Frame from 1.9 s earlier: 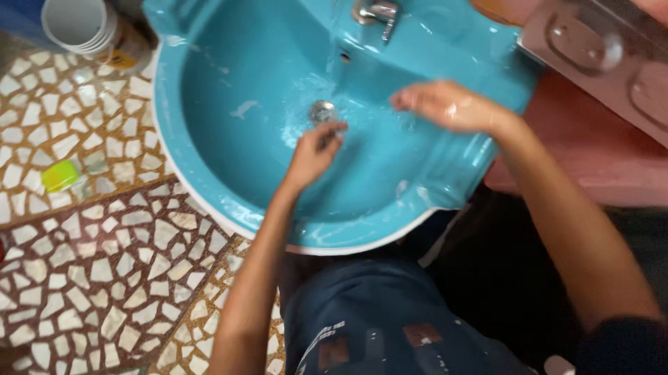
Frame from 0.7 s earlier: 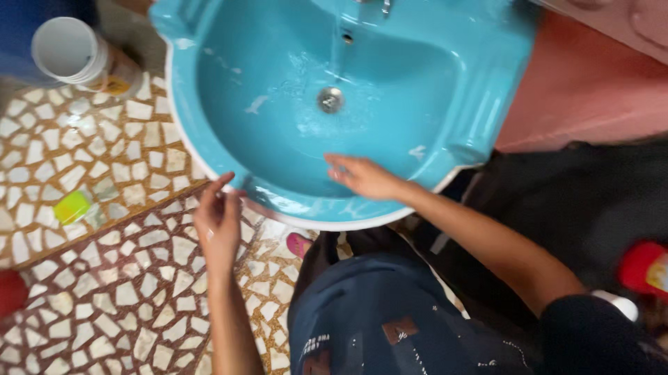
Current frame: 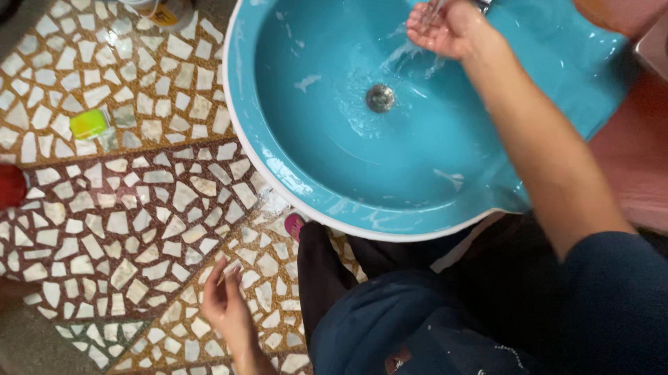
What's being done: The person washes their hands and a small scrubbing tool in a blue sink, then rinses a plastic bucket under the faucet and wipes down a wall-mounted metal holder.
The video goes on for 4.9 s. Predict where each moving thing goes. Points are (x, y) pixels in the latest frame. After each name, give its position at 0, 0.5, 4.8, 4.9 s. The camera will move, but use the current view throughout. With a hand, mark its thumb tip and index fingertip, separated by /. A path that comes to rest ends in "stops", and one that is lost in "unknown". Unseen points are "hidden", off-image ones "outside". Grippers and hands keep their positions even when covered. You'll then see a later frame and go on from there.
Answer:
left hand: (231, 273)/(223, 259) (316, 198)/(320, 184) (382, 144)/(384, 135) (382, 120)/(387, 114)
right hand: outside/(423, 10) (459, 229)/(442, 176) unknown

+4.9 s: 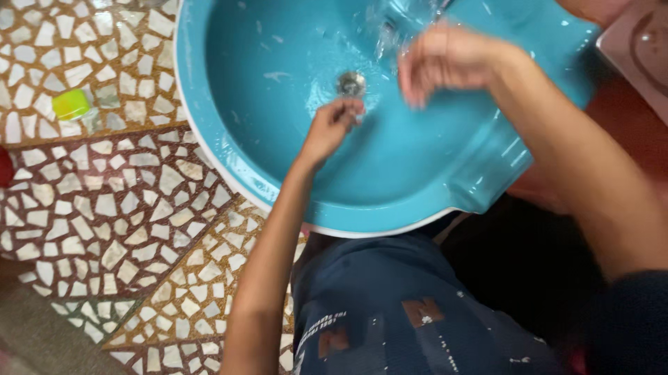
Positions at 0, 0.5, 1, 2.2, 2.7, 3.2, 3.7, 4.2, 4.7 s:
left hand: (357, 110)/(363, 103) outside (292, 153)/(293, 138) (240, 265)/(242, 257) (241, 221)/(239, 208) (267, 112)/(230, 95) (260, 120)/(226, 92) (264, 116)/(226, 88) (270, 116)/(228, 87)
right hand: (413, 59)/(412, 85) (451, 50)/(439, 50) outside (231, 28)/(223, 16) outside (321, 22)/(307, 27) (324, 24)/(309, 33) outside outside

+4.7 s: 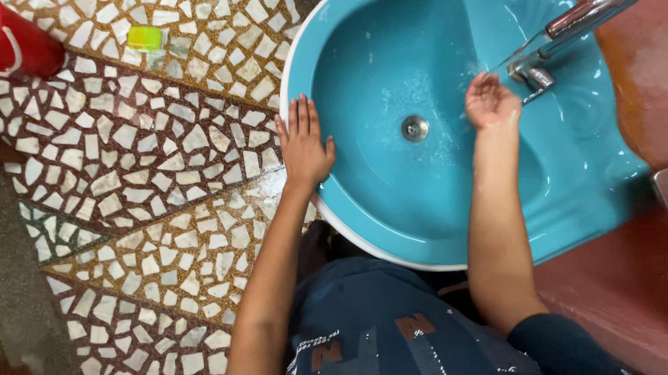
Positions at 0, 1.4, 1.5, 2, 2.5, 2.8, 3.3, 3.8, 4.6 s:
left hand: (329, 137)/(307, 99) (334, 133)/(319, 113) (334, 134)/(319, 111) (333, 138)/(319, 112) (316, 89)/(298, 54) (323, 18)/outside outside outside (336, 7)/outside
right hand: (491, 78)/(490, 75) (463, 71)/(453, 72) (433, 95)/(419, 96) (489, 79)/(485, 69) (450, 50)/(442, 47) outside (478, 51)/(477, 43) (485, 47)/(478, 33) (500, 87)/(495, 72)

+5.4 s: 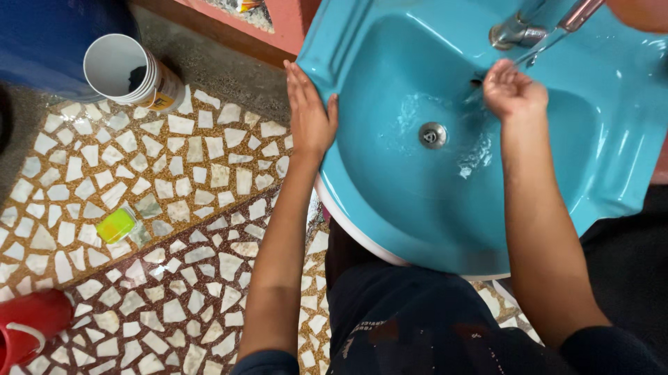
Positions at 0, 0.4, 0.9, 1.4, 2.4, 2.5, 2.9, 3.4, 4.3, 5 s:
left hand: (332, 92)/(291, 61) (339, 124)/(339, 86) (332, 107)/(337, 68) (344, 118)/(340, 90) (343, 115)/(342, 103) (345, 115)/(344, 105) (364, 129)/(362, 121) (500, 38)/(504, 48) (414, 131)/(413, 126) (477, 27)/(495, 25)
right hand: (510, 70)/(508, 60) (416, 76)/(401, 77) (462, 61)/(455, 64) (492, 37)/(488, 39) (470, 102)/(452, 117) (475, 79)/(459, 83) (503, 74)/(490, 89) (537, 142)/(525, 141) (513, 6)/(507, 5) (553, 36)/(524, 33)

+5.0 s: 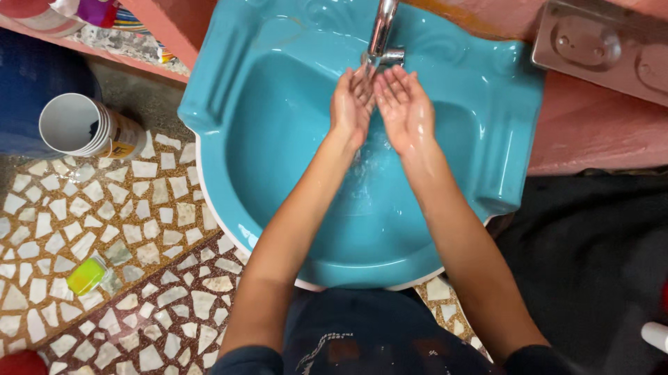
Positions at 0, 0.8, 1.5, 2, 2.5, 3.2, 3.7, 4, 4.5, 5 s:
left hand: (350, 71)/(370, 66) (343, 86)/(368, 72) (347, 54)/(369, 39) (333, 78)/(357, 79) (343, 85)/(367, 75) (294, 40)/(307, 34) (229, 89)/(199, 76) (226, 81)/(199, 68) (223, 83)/(196, 72) (214, 84)/(187, 73)
right hand: (413, 75)/(392, 72) (391, 78)/(383, 81) (409, 43)/(395, 43) (404, 81)/(392, 79) (388, 83)/(382, 81) (343, 45)/(331, 41) (324, 82)/(349, 60) (268, 58)/(289, 33) (305, 71)/(317, 40) (408, 112)/(426, 79)

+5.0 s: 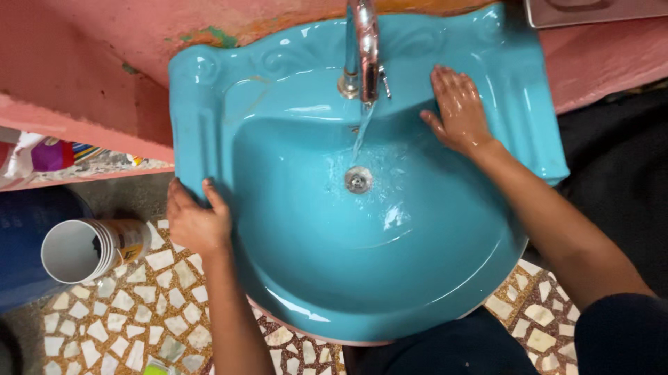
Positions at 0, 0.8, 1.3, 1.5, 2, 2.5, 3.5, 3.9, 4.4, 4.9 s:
left hand: (204, 179)/(172, 179) (205, 181)/(175, 180) (205, 175)/(175, 175) (206, 173)/(173, 171) (196, 173)/(175, 167) (199, 170)/(178, 164) (196, 175)/(180, 165) (198, 171)/(186, 160) (200, 172)/(187, 160) (191, 174)/(179, 162)
right hand: (415, 119)/(423, 77) (420, 100)/(451, 57) (321, 166)/(322, 129) (278, 124)/(295, 84) (214, 175)/(205, 141) (201, 124)/(184, 97) (228, 175)/(225, 138) (385, 243)/(378, 211) (268, 181)/(272, 153) (398, 217)/(388, 190)

